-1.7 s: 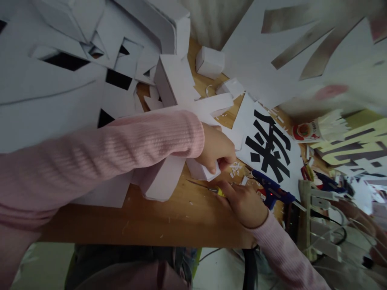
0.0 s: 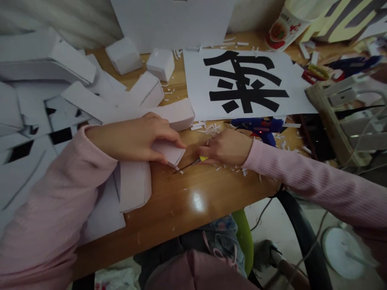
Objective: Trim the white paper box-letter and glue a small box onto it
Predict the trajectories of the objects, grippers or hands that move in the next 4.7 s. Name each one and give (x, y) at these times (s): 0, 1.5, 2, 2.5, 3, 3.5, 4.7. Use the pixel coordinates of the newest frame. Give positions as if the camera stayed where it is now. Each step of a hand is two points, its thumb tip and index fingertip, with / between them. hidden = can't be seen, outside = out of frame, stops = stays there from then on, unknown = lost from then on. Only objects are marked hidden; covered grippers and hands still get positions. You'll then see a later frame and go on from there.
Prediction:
white 3D paper box-letter: (124, 114) (134, 116) (131, 113) (117, 104) (109, 106) stops
yellow utility knife: (202, 159) (211, 168) (204, 161) (208, 163) (195, 157) (190, 166) (196, 159)
left hand: (173, 162)/(183, 150) (172, 163)/(184, 149) (173, 164)/(181, 148) (162, 154)/(174, 142) (159, 154)/(171, 141) (156, 152)/(170, 141) (163, 157)/(172, 141)
right hand: (196, 162)/(199, 152) (206, 172)/(211, 161) (198, 173)/(205, 157) (201, 163)/(202, 163) (188, 161)/(192, 156) (179, 175)/(188, 163) (190, 165)/(200, 156)

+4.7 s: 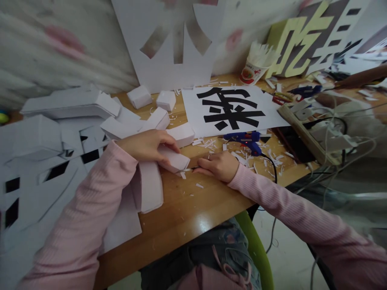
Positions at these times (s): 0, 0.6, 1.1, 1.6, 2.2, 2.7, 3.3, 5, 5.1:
white 3D paper box-letter: (138, 130) (141, 131) (156, 136) (156, 136) (171, 172) (205, 252) outside outside outside
yellow utility knife: (200, 168) (199, 179) (226, 177) (278, 192) (329, 185) hidden hidden (363, 213) (331, 255)
left hand: (174, 165)/(179, 154) (174, 163)/(179, 154) (213, 192)/(200, 161) (233, 179)/(222, 169) unknown
right hand: (196, 171)/(202, 166) (196, 180)/(199, 173) (216, 181)/(215, 176) (264, 195)/(265, 201) (317, 189)/(301, 187) unknown

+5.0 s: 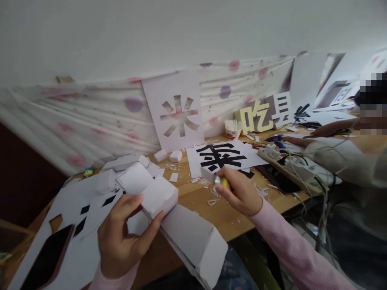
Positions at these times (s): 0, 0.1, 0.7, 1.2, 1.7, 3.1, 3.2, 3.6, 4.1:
white 3D paper box-letter: (169, 222) (179, 221) (182, 219) (168, 216) (179, 219) (174, 215) (170, 214) (170, 217) (164, 222)
yellow utility knife: (220, 181) (206, 192) (193, 193) (223, 163) (189, 190) (212, 167) (221, 160) (194, 198) (193, 193)
left hand: (157, 211)/(143, 197) (159, 208)/(147, 192) (168, 205)/(159, 189) (153, 207)/(138, 193) (164, 204)/(151, 188) (163, 199)/(154, 180) (160, 199)/(153, 179) (163, 203)/(158, 179) (168, 206)/(157, 191)
right hand: (212, 184)/(215, 182) (202, 199)/(206, 188) (185, 204)/(192, 190) (218, 165)/(221, 172) (179, 200)/(187, 188) (201, 165)/(205, 172) (207, 160)/(209, 163) (182, 214)/(198, 200) (182, 207)/(198, 198)

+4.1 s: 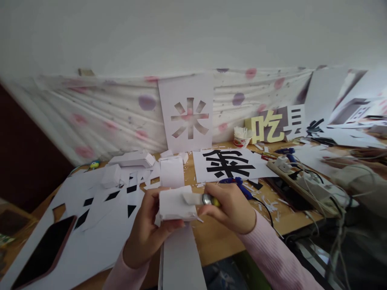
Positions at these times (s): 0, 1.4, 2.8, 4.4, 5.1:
white 3D paper box-letter: (177, 228) (186, 234) (191, 234) (196, 240) (196, 225)
yellow utility knife: (208, 200) (215, 234) (221, 189) (242, 237) (297, 211)
left hand: (181, 211)/(171, 193) (191, 226)/(183, 202) (199, 243)/(187, 211) (200, 222)/(186, 202) (200, 198)/(187, 179)
right hand: (199, 215)/(211, 206) (215, 218)/(222, 238) (221, 184)/(228, 205) (223, 220)/(226, 235) (284, 191)/(274, 193)

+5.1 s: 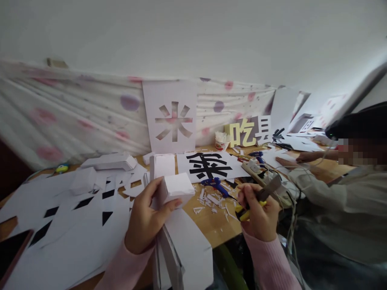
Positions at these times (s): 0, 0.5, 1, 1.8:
white 3D paper box-letter: (174, 222) (164, 208) (165, 207) (127, 210)
yellow utility knife: (257, 201) (224, 198) (207, 202) (193, 237)
left hand: (179, 196)/(168, 179) (192, 200)/(193, 177) unknown
right hand: (248, 185)/(241, 188) (200, 205)/(204, 179) (193, 199)/(199, 194) (186, 247)/(189, 237)

